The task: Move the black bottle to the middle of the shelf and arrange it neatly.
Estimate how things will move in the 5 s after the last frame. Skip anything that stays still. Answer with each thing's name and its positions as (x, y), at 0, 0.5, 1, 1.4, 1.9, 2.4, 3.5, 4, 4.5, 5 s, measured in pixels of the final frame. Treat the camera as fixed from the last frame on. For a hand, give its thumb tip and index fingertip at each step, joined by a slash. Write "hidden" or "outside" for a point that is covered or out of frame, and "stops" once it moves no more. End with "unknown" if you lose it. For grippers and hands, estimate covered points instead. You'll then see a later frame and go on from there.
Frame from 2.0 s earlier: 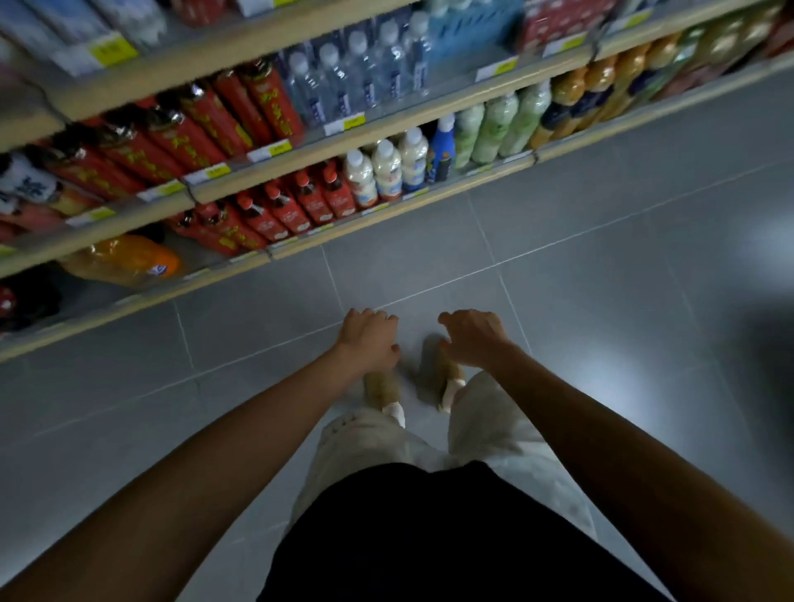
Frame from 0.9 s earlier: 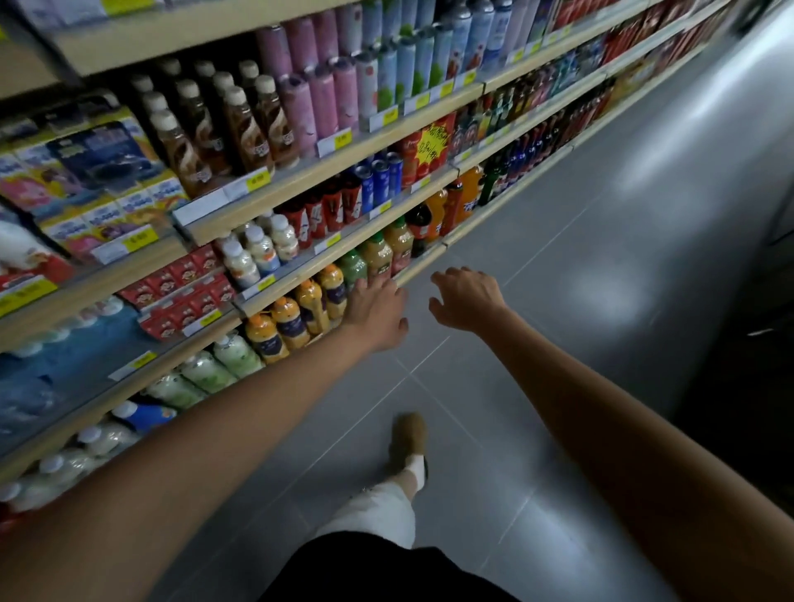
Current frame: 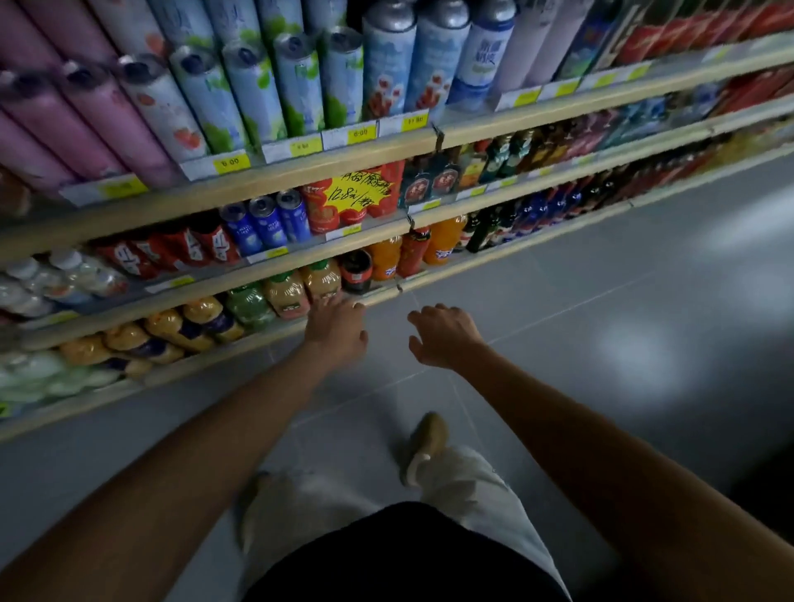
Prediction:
black cola bottle with red label: (356, 271) (356, 271) (356, 271) (359, 265) (360, 275) (359, 279) (403, 331) (396, 358) (209, 426) outside
left hand: (363, 329)/(358, 306) (386, 302)/(373, 290) (375, 281)/(356, 260) (366, 254)/(336, 249) (370, 276)/(348, 266) (364, 273)/(349, 264) (375, 304)/(375, 316) (356, 351)/(361, 341) (178, 441)/(168, 439) outside
right hand: (405, 330)/(412, 314) (410, 300)/(415, 294) (387, 289)/(392, 279) (375, 279)/(380, 267) (370, 296)/(377, 277) (361, 298)/(373, 267) (425, 359)/(417, 308) (414, 397)/(403, 331) (218, 484)/(198, 405) outside

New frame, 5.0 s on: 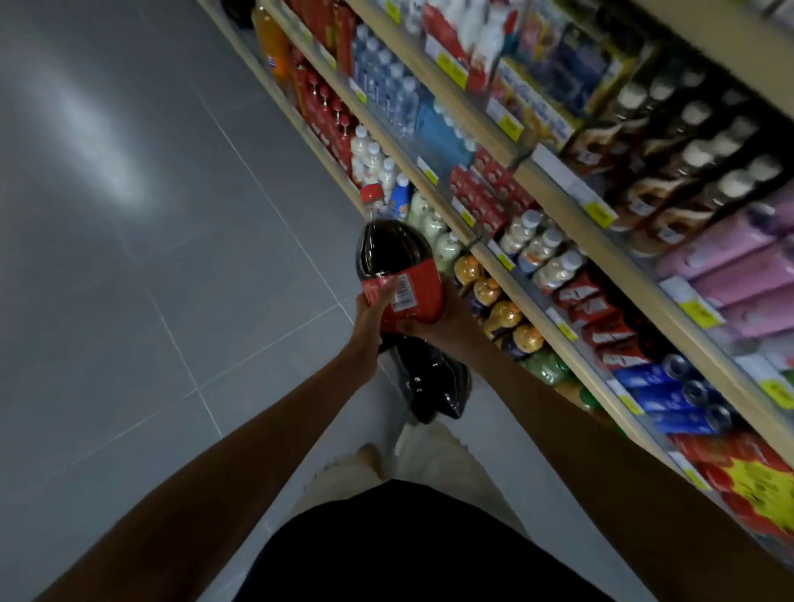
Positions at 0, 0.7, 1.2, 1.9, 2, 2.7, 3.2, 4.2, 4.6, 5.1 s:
black cola bottle with red label: (407, 302) (266, 118) (172, 49) outside outside outside outside outside outside outside
left hand: (397, 279)/(392, 284) (241, 85)/(253, 116) (145, 21)/(167, 53) outside outside outside outside outside outside outside
right hand: (398, 332)/(420, 281) (261, 136)/(267, 110) (164, 59)/(181, 47) outside outside outside outside outside outside outside

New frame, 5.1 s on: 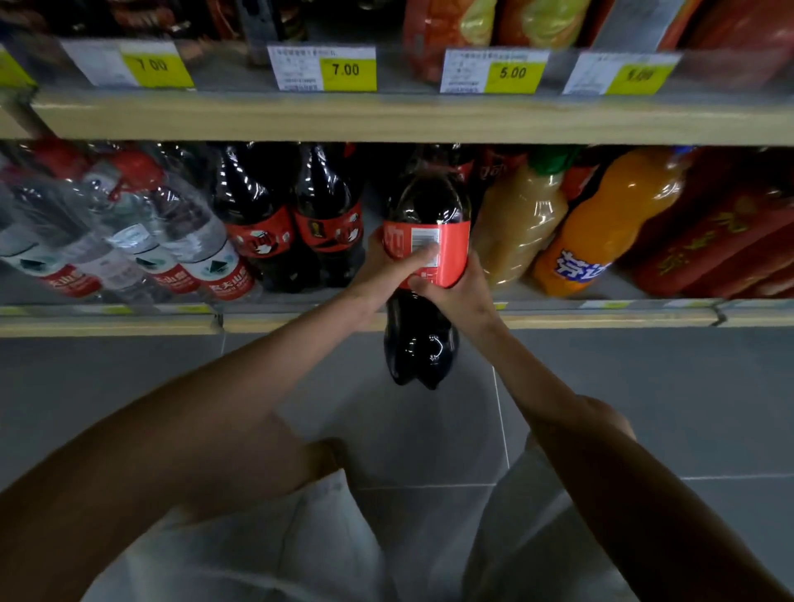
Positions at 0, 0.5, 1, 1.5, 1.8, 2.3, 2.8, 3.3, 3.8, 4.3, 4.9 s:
black cola bottle with red label: (426, 263) (427, 224) (433, 217) (443, 216) (445, 221) (444, 220) (433, 216) (407, 215) stops
left hand: (436, 248)/(407, 229) (435, 220)/(411, 192) (441, 228)/(412, 180) (447, 234)/(424, 182) (445, 242)/(428, 187) (438, 235)/(418, 186) (410, 218)/(404, 203) (380, 215)/(376, 195) (386, 217)/(377, 195) (400, 267)/(380, 247) (448, 319)/(439, 275)
right hand: (404, 283)/(443, 243) (405, 241)/(448, 204) (411, 242)/(451, 208) (418, 237)/(463, 208) (418, 244)/(464, 217) (412, 241)/(464, 220) (412, 248)/(462, 218) (396, 245)/(439, 214) (396, 243)/(432, 213) (417, 269)/(435, 254) (485, 323)/(497, 304)

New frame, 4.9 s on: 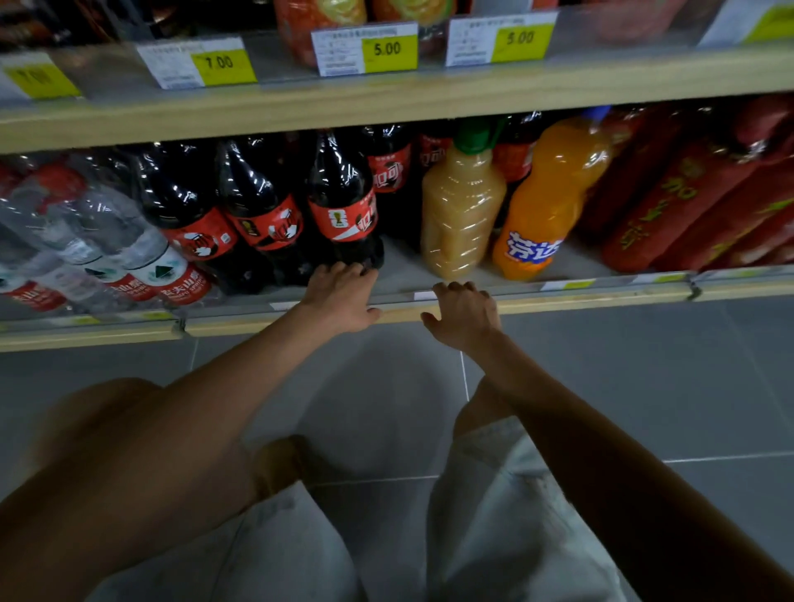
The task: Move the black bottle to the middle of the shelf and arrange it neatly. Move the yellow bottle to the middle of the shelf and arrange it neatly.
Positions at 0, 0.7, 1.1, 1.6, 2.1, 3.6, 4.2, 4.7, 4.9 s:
yellow juice bottle with green cap and handle: (462, 205) (462, 205) (464, 198) (463, 205) (432, 219) (472, 413) hidden hidden hidden
left hand: (382, 307)/(374, 264) (450, 251)/(434, 207) (473, 212)/(425, 160) (470, 225)/(426, 172) (443, 253)/(397, 196) (483, 346)/(459, 347) unknown
right hand: (422, 309)/(437, 290) (465, 260)/(492, 246) (443, 242)/(503, 206) (439, 245)/(497, 210) (418, 260)/(464, 218) (459, 450)/(512, 407) unknown

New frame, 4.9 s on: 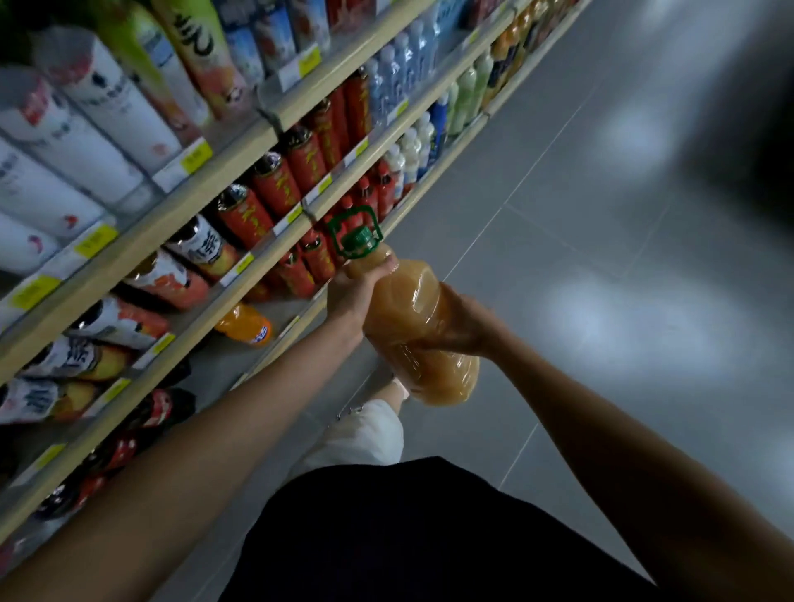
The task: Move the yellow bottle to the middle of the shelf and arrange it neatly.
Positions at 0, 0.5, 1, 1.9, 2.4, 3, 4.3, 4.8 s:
yellow juice bottle with green cap and handle: (409, 317) (572, 149) (727, 38) outside outside outside outside outside
left hand: (394, 252)/(370, 259) (584, 92)/(559, 103) outside/(709, 2) outside outside outside outside outside
right hand: (410, 343)/(429, 280) (563, 181)/(583, 148) (714, 67)/(727, 41) outside outside outside outside outside

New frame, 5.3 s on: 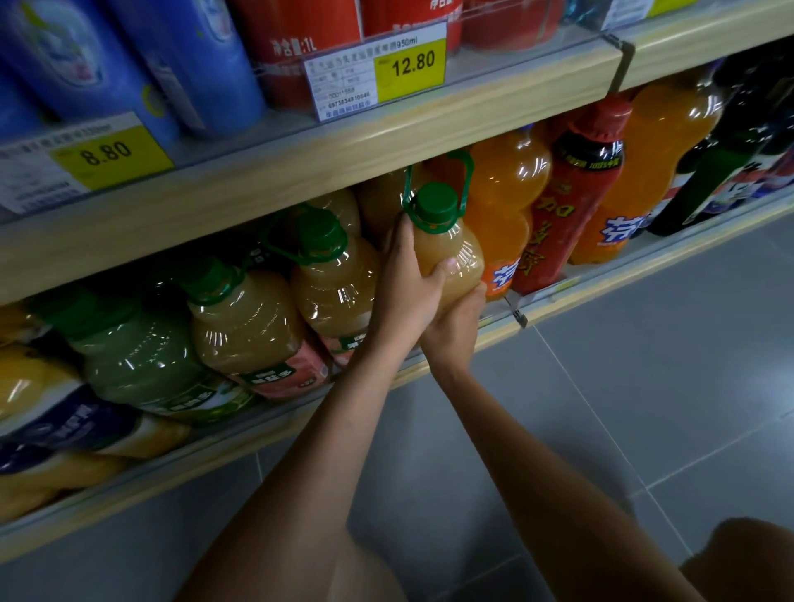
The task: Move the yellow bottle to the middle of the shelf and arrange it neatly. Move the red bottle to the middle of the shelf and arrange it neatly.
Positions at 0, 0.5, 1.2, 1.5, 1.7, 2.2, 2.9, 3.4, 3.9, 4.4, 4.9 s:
red herbal tea bottle with yellow lettering: (567, 199) (567, 199) (567, 199) (567, 199) (567, 199) (567, 199) (572, 195) (605, 215) (711, 265) (749, 393) (688, 425)
left hand: (452, 255)/(409, 205) (440, 279)/(402, 207) (436, 285)/(400, 238) (451, 326)/(414, 258) (474, 348)/(443, 294) (604, 308)/(567, 257) (559, 247)/(541, 216) (598, 246)/(564, 177) (732, 293)/(641, 189) outside/(755, 354) outside/(710, 385)
right hand: (401, 297)/(465, 274) (409, 310)/(480, 277) (436, 321)/(479, 275) (472, 339)/(486, 282) (513, 349)/(524, 304) (666, 303)/(674, 270) (552, 178)/(617, 126) (582, 225)/(651, 168) (767, 200)/outside outside (769, 312)/(739, 330)

